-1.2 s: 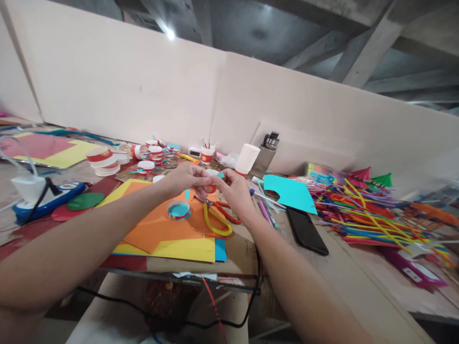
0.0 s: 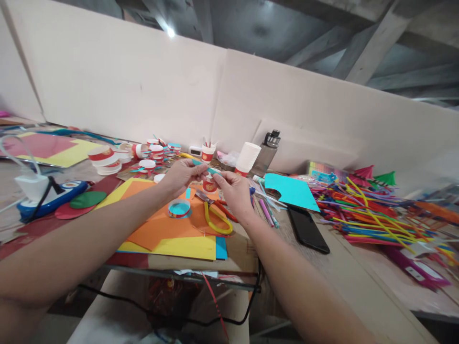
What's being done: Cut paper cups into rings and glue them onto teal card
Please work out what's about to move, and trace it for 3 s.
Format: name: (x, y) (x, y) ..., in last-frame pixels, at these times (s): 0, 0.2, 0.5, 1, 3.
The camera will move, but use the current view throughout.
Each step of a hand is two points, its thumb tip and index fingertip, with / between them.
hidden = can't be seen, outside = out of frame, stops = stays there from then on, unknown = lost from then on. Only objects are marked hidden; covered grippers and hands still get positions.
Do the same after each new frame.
narrow teal card strip: (205, 167) (204, 166) (205, 165) (206, 159) (194, 156)
left hand: (212, 167)/(206, 170) (211, 162)/(204, 167) (209, 161)/(203, 167) (202, 160)/(196, 158) (200, 159)/(194, 161)
right hand: (214, 174)/(211, 181) (213, 174)/(209, 184) (213, 174)/(209, 183) (229, 164)/(221, 170) (216, 213)/(217, 206)

